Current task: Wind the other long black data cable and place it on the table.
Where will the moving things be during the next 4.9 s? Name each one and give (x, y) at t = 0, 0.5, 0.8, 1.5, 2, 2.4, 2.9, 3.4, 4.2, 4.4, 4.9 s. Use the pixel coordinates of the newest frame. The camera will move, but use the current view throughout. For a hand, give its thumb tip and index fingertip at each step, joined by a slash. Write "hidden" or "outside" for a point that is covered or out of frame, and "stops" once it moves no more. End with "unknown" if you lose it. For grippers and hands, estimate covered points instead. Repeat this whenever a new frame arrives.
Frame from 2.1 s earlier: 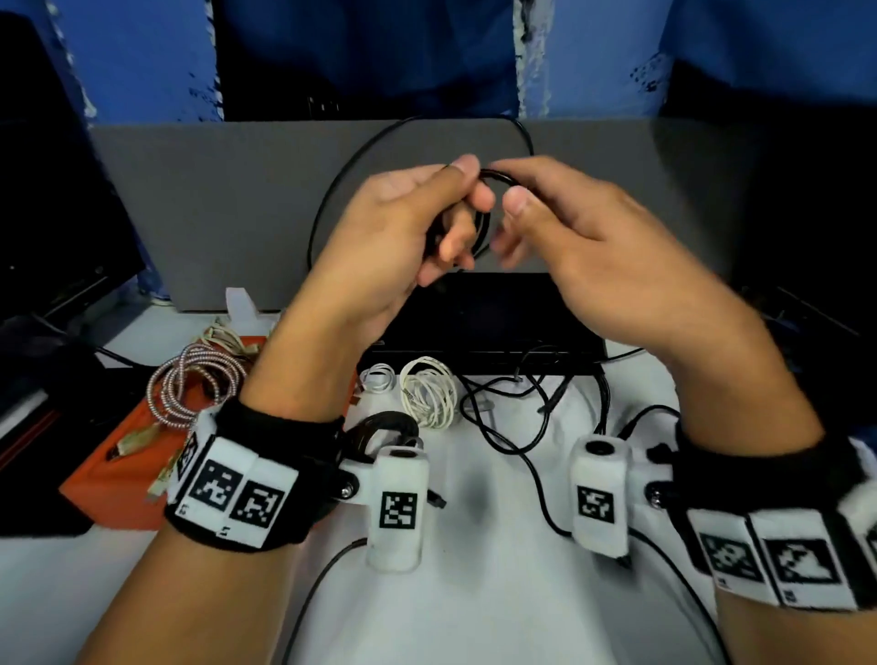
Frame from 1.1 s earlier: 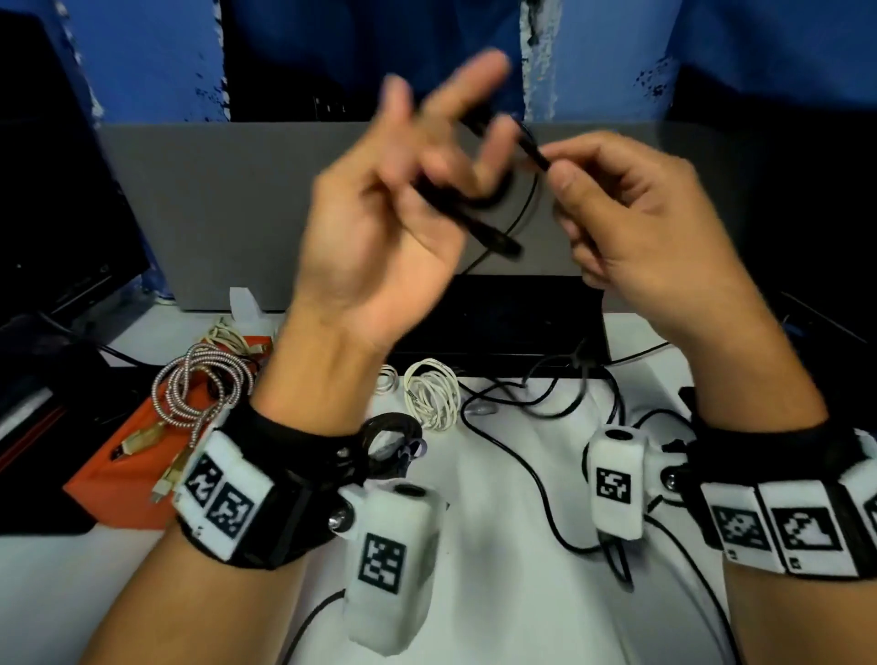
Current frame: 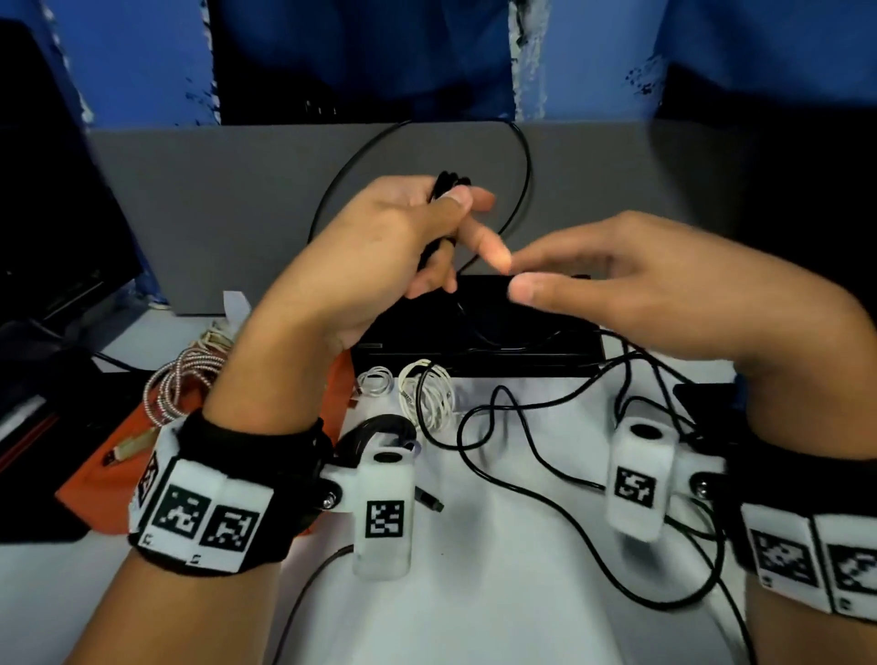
long black data cable: (445, 199) (468, 166) (450, 277) (510, 198) (492, 214) (531, 153) (545, 247) (556, 183) (562, 205) (554, 213) (495, 221)
left hand: (458, 197)/(491, 214) (394, 108)/(476, 116) (441, 148)/(456, 157) (401, 129)/(416, 180) (379, 102)/(402, 156) (275, 75)/(294, 102) (444, 145)/(459, 191) (284, 107)/(293, 135) (414, 147)/(453, 201) (453, 163)/(483, 218) (557, 288)/(547, 319)
right hand: (517, 292)/(494, 284) (477, 223)/(459, 230) (451, 300)/(450, 312) (555, 258)/(537, 245) (513, 337)/(499, 280) (662, 237)/(631, 244) (575, 252)/(576, 289) (669, 215)/(644, 240) (575, 194)/(575, 254) (567, 163)/(563, 231) (518, 140)/(508, 211)

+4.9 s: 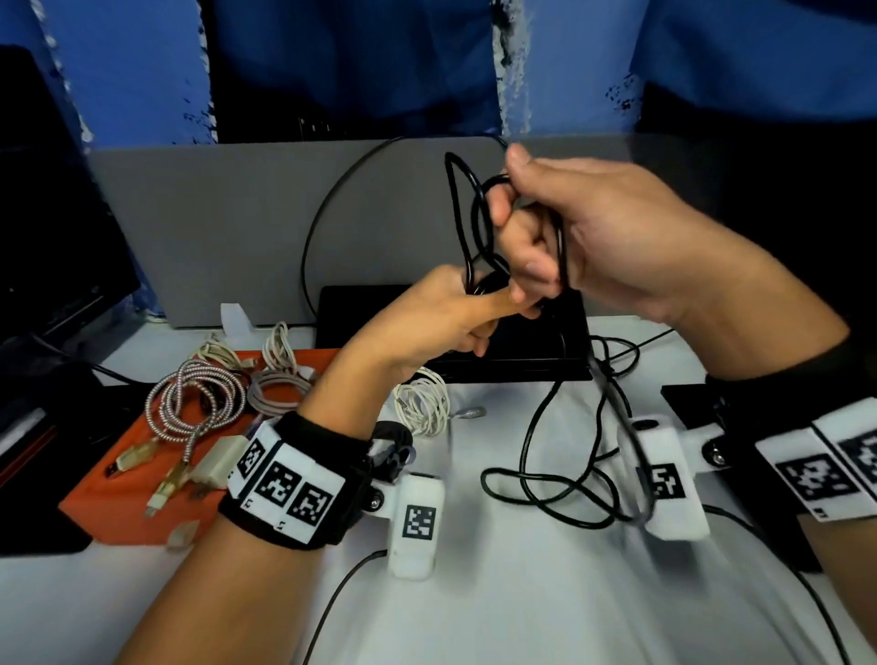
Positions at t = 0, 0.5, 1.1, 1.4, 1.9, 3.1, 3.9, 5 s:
long black data cable: (482, 233) (425, 259) (452, 268) (446, 270) (450, 289) (452, 274) (451, 265) (435, 239)
left hand: (543, 295)/(534, 325) (447, 249)/(452, 284) (486, 292)/(485, 313) (465, 285)/(465, 299) (468, 280)/(454, 303) (445, 268)/(418, 278) (363, 169)/(343, 204) (151, 136)/(174, 156)
right hand: (501, 160)/(493, 224) (530, 328)/(518, 335) (504, 270)/(506, 291) (516, 271)/(519, 290) (513, 259)/(528, 296) (533, 260)/(542, 298) (596, 217)/(598, 258) (706, 270)/(724, 321)

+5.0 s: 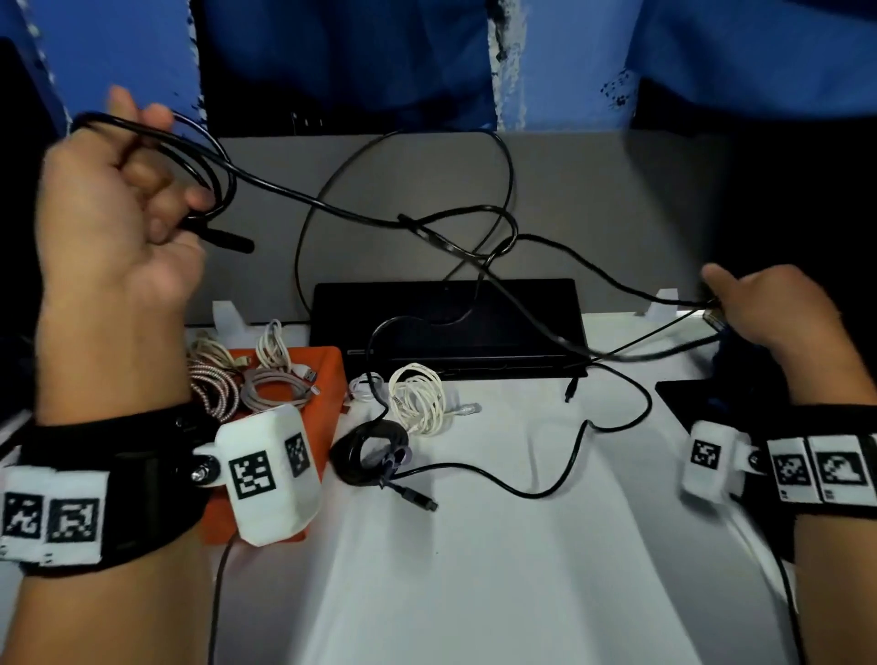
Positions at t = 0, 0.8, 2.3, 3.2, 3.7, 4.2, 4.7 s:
long black data cable: (432, 236) (372, 267) (334, 273) (417, 285) (303, 274) (303, 293) (433, 242)
left hand: (140, 129)/(165, 150) (296, 119)/(330, 145) (287, 153)/(315, 170) (247, 145)/(271, 159) (322, 155)/(346, 167) (329, 144)/(362, 169) (193, 186)/(199, 188)
right hand: (700, 267)/(719, 317) (421, 309)/(404, 256) (414, 366)/(389, 352) (556, 289)/(558, 337) (427, 411)/(447, 483) (390, 492)/(361, 537) (625, 261)/(609, 272)

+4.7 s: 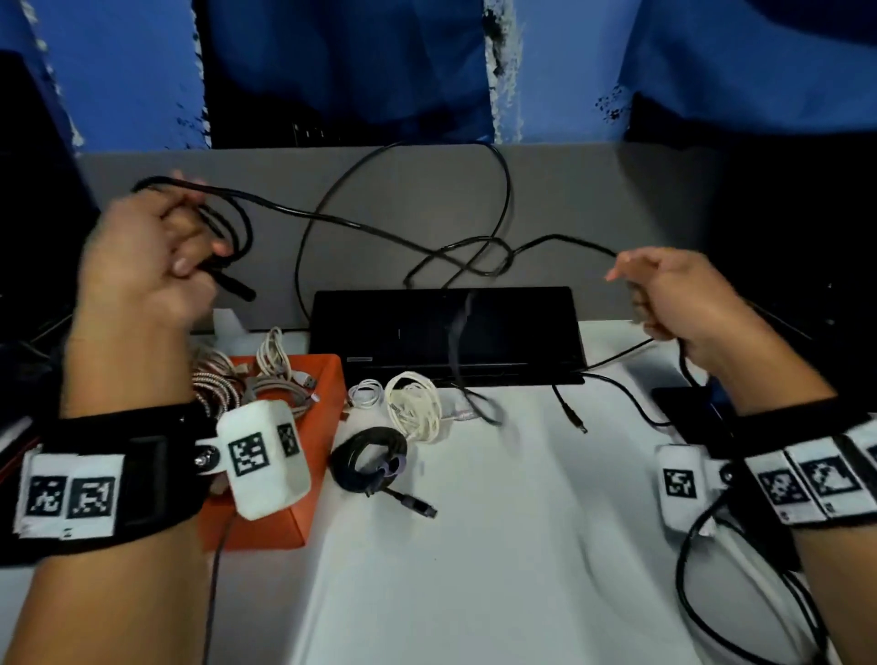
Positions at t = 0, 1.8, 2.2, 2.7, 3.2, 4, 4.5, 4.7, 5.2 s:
long black data cable: (432, 252) (388, 262) (466, 245) (478, 273) (510, 250) (422, 176) (436, 228) (459, 261) (490, 243)
left hand: (197, 197)/(204, 200) (186, 172)/(140, 171) (376, 173)/(383, 173) (528, 310)/(480, 323) (516, 341)/(494, 359) (363, 161)/(361, 200) (377, 172)/(381, 225) (418, 191)/(418, 250) (466, 238)/(452, 291)
right hand: (620, 270)/(604, 281) (620, 308)/(626, 343) (497, 339)/(456, 319) (535, 232)/(499, 271) (569, 206)/(514, 222) (573, 304)/(571, 329) (557, 356)/(535, 292) (465, 330)/(447, 305) (482, 269)/(459, 266)

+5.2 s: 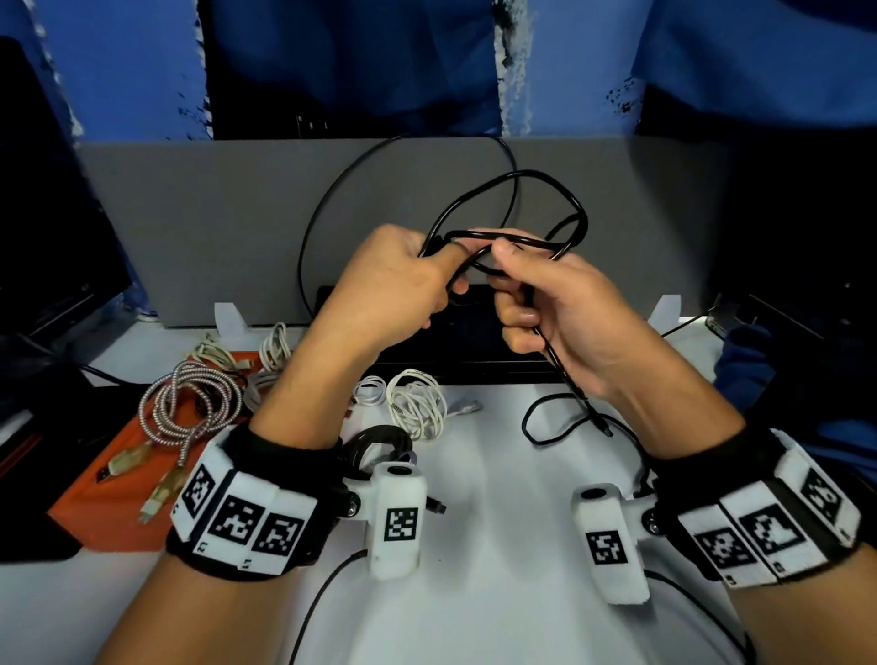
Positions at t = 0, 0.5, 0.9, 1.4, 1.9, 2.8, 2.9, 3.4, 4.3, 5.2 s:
long black data cable: (500, 237) (492, 233) (494, 235) (480, 259) (489, 245) (486, 253) (489, 245) (478, 223) (493, 239) (492, 272)
left hand: (476, 232)/(460, 287) (478, 240)/(462, 252) (482, 245)/(463, 253) (469, 219)/(475, 243) (496, 288)/(478, 309) (479, 291)/(467, 298) (482, 294)/(460, 296) (495, 246)/(487, 217) (348, 187)/(354, 215) (412, 224)/(423, 228)
right hand: (493, 264)/(467, 261) (514, 254)/(474, 285) (512, 243)/(471, 285) (524, 274)/(502, 315) (510, 263)/(494, 325) (517, 274)/(488, 297) (516, 263)/(489, 286) (521, 245)/(485, 255) (543, 276)/(506, 289) (528, 307)/(533, 331)

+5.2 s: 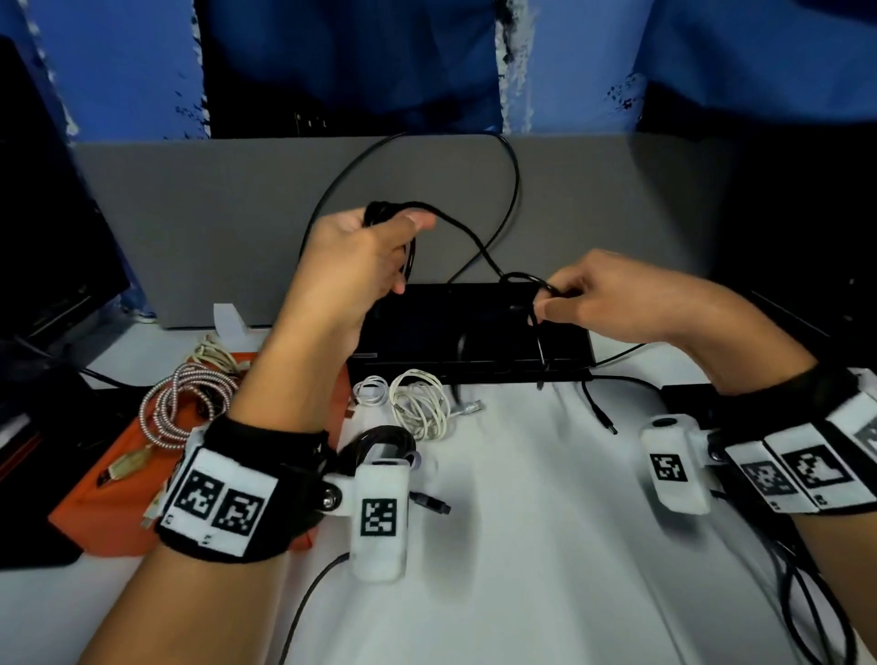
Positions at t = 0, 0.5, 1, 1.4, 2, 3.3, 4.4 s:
long black data cable: (496, 271) (483, 264) (487, 228) (476, 259) (465, 169) (506, 216) (478, 246)
left hand: (415, 223)/(426, 227) (503, 294)/(473, 302) (356, 220)/(337, 243) (394, 222)/(399, 248) (259, 105)/(266, 134) (548, 238)/(526, 263) (394, 212)/(380, 243)
right hand: (532, 306)/(537, 330) (502, 286)/(516, 316) (568, 244)/(570, 280) (556, 261)/(553, 276) (657, 150)/(643, 184) (497, 178)/(536, 248) (531, 263)/(516, 271)

